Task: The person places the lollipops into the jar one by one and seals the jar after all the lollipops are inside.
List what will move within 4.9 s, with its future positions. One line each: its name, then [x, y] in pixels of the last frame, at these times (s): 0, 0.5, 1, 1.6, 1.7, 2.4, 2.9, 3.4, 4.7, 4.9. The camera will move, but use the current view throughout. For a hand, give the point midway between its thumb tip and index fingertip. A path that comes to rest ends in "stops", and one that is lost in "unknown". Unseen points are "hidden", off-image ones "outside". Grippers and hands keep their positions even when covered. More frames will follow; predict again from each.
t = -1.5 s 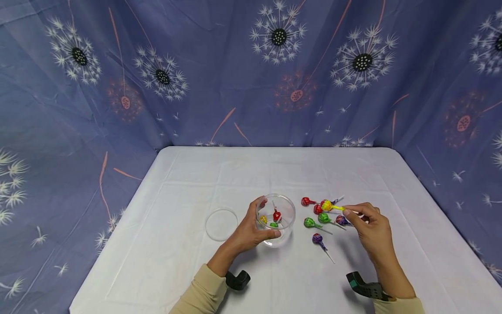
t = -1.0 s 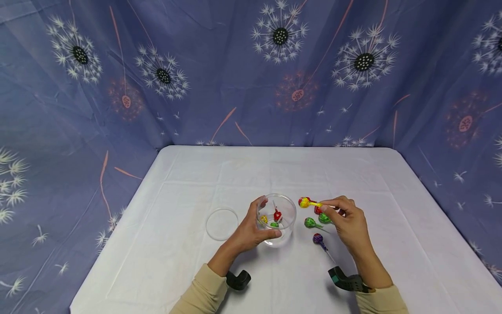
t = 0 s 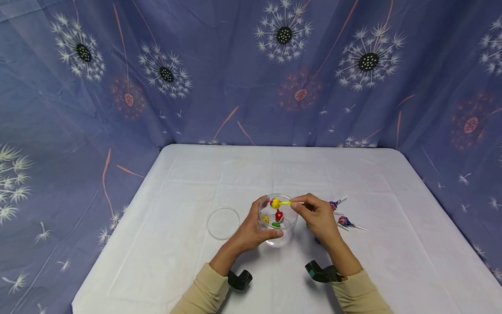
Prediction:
yellow lollipop: [276, 203] [270, 206] [278, 215] [277, 223] stops
right hand: [296, 204] [288, 205] [285, 207] [284, 208] [284, 208] [312, 204] [329, 224] [334, 244] [336, 255] [336, 254]

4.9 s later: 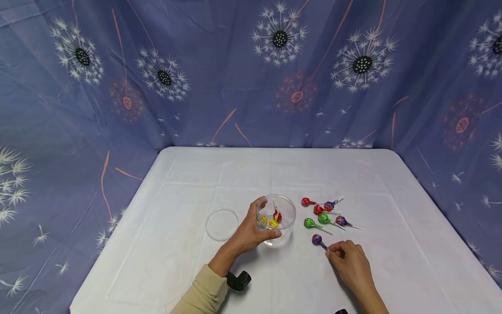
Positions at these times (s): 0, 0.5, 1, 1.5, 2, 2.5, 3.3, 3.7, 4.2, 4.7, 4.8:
purple lollipop: [317, 240] [317, 240] [316, 230] [311, 221] [299, 209] [285, 205] [275, 211] [274, 212] [275, 214] [282, 233] [282, 233]
right hand: [334, 253] [336, 250] [336, 239] [332, 224] [319, 209] [303, 203] [286, 203] [281, 204] stops

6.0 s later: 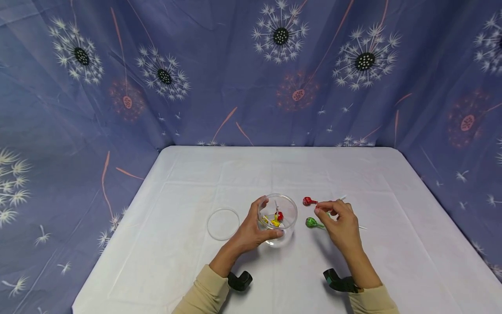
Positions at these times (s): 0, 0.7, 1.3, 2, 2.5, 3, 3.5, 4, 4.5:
green lollipop: [311, 222] [311, 222] [311, 222] [311, 222] [311, 223] [311, 224] [312, 218] [313, 209] [304, 201]
right hand: [322, 209] [330, 222] [330, 228] [329, 230] [329, 229] [330, 228] [331, 222] [332, 212] [323, 203]

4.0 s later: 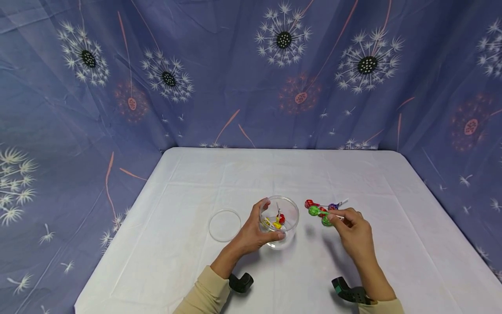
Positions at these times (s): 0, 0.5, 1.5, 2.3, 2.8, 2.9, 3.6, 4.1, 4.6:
green lollipop: [315, 211] [306, 203] [282, 211] [276, 215] [279, 220] [279, 220] [288, 228] stops
right hand: [334, 215] [325, 205] [292, 204] [282, 209] [282, 211] [282, 212] [293, 202] [324, 202] [349, 211]

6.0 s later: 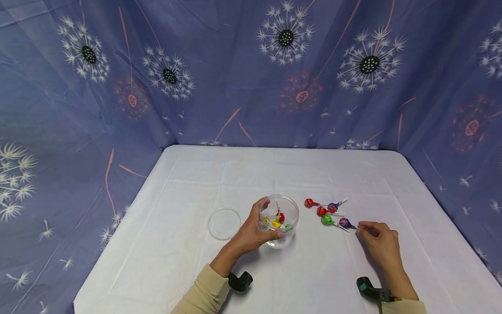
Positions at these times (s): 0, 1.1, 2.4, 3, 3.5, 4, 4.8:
purple lollipop: [345, 223] [347, 222] [323, 199] [296, 196] [284, 198] [278, 207] [276, 213]
right hand: [365, 228] [366, 230] [341, 204] [314, 197] [302, 197] [291, 201] [281, 206]

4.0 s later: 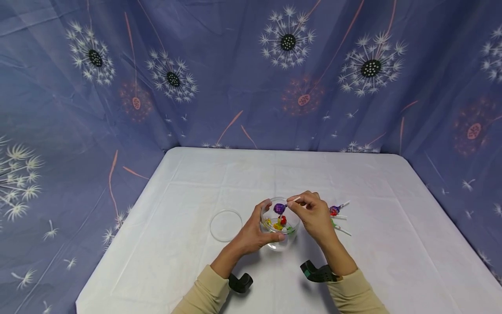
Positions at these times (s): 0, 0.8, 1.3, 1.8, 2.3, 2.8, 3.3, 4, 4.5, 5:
purple lollipop: [279, 208] [278, 215] [278, 218] [274, 224] stops
right hand: [293, 203] [283, 208] [282, 210] [284, 206] [309, 199] [338, 204] [348, 213] [347, 227] stops

